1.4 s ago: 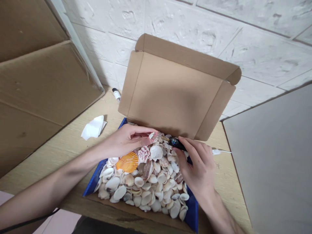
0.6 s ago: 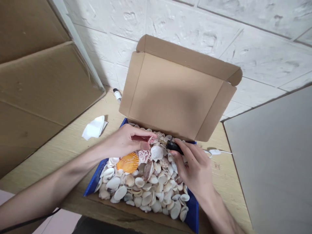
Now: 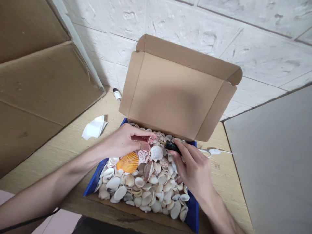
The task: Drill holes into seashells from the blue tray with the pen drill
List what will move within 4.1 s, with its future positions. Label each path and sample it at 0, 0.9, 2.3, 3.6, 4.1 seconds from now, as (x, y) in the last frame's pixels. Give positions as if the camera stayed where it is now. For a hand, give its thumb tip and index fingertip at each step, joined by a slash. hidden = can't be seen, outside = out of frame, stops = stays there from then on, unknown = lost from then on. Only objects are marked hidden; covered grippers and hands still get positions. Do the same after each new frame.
small white seashell: (150, 139) (151, 143) (153, 146) (154, 142) (150, 131)
left hand: (153, 147)/(158, 140) (155, 152)/(160, 141) (157, 155)/(161, 141) (157, 151)/(160, 140) (154, 135)/(156, 128)
right hand: (173, 151)/(172, 141) (171, 153)/(171, 140) (167, 156)/(167, 142) (169, 153)/(170, 141) (173, 151)/(174, 139)

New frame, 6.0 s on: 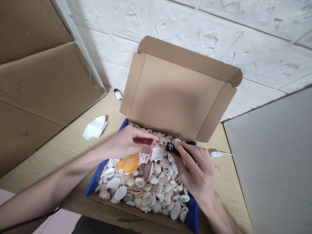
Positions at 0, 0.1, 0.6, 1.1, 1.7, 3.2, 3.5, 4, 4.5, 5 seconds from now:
small white seashell: (153, 143) (153, 144) (153, 146) (154, 147) (155, 145) (151, 133) (151, 134) (152, 138) (150, 140) (152, 143)
right hand: (177, 154)/(174, 144) (177, 154)/(174, 145) (170, 155)/(171, 144) (168, 157)/(170, 145) (168, 157)/(169, 144) (174, 153)/(174, 142) (173, 153)/(173, 142) (178, 151)/(175, 143) stops

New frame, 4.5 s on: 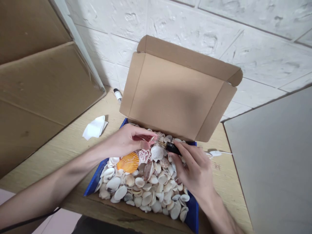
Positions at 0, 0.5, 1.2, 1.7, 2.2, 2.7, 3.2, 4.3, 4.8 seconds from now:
black pen drill: (175, 149) (176, 149) (175, 150) (170, 152) (169, 153) (168, 154) (169, 154) (175, 150) (174, 150)
small white seashell: (150, 140) (152, 143) (153, 145) (153, 145) (154, 143) (155, 143) (155, 142) (150, 133) (151, 134)
left hand: (152, 147)/(159, 142) (153, 149)/(161, 142) (153, 151)/(161, 142) (154, 153)/(162, 143) (156, 150)/(163, 138) (156, 138)/(160, 137) (156, 148)/(163, 138) (153, 142)/(159, 129) (155, 143)/(160, 129)
right hand: (174, 153)/(173, 143) (177, 153)/(173, 144) (176, 154)/(172, 145) (167, 157)/(167, 144) (168, 156)/(166, 141) (167, 159)/(165, 144) (169, 158)/(166, 145) (173, 154)/(172, 142) (173, 155)/(172, 142)

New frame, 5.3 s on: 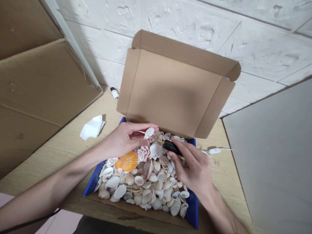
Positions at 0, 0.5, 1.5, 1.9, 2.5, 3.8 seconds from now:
small white seashell: (149, 133) (149, 136) (152, 142) (152, 140) (149, 131) (152, 140)
left hand: (152, 142)/(158, 128) (151, 145)/(158, 133) (154, 151)/(162, 135) (154, 148)/(160, 133) (151, 138)/(156, 127) (151, 147)/(160, 135)
right hand: (172, 152)/(170, 139) (175, 151)/(171, 140) (170, 156)/(166, 144) (172, 153)/(167, 143) (175, 149)/(173, 139) (176, 150)/(172, 139)

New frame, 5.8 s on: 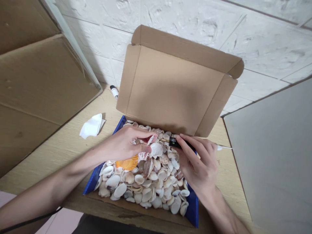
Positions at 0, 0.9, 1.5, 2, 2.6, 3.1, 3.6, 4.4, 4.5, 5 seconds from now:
black pen drill: (179, 142) (176, 145) (174, 146) (170, 149) (170, 148) (170, 149) (170, 148) (174, 146) (175, 146) (176, 145)
small white seashell: (151, 140) (151, 140) (152, 144) (151, 144) (152, 142) (152, 140) (153, 140) (149, 133) stops
left hand: (151, 145)/(157, 139) (152, 148)/(161, 135) (154, 152)/(158, 138) (154, 155)/(161, 138) (155, 147)/(163, 132) (154, 145)/(163, 136) (155, 147)/(162, 132) (154, 139)/(159, 129) (153, 138)/(158, 128) (152, 138)/(159, 125)
right hand: (183, 147)/(175, 136) (177, 148)/(173, 138) (175, 150)/(171, 141) (167, 154)/(168, 141) (168, 152)/(168, 140) (168, 153)/(168, 140) (169, 153)/(169, 142) (172, 150)/(172, 140) (173, 149)/(174, 139) (175, 147)/(175, 137)

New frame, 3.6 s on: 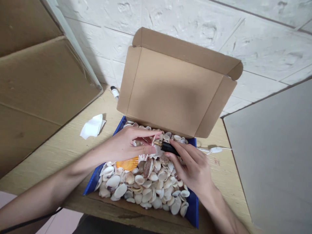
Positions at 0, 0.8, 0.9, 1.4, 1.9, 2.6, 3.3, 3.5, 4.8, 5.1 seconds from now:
black pen drill: (171, 149) (174, 146) (175, 146) (177, 145) (176, 145) (178, 144) (175, 146) (176, 146) (171, 149) (171, 150)
small white seashell: (153, 140) (150, 134) (149, 133) (150, 133) (150, 133) (151, 138) (149, 140) (149, 140) (151, 143) (152, 145)
left hand: (155, 148)/(162, 132) (154, 139)/(159, 130) (154, 138)/(159, 128) (153, 138)/(159, 126) (150, 138)/(158, 125) (151, 142)/(159, 131) (151, 144)/(158, 132) (151, 144)/(159, 134) (153, 149)/(160, 137) (153, 152)/(160, 138)
right hand: (169, 153)/(169, 142) (172, 151)/(172, 140) (173, 150)/(174, 139) (175, 148)/(175, 138) (175, 148)/(175, 138) (179, 148)/(175, 139) (175, 149)/(172, 140) (178, 149)/(173, 140) (171, 154)/(169, 144) (172, 154)/(169, 146)

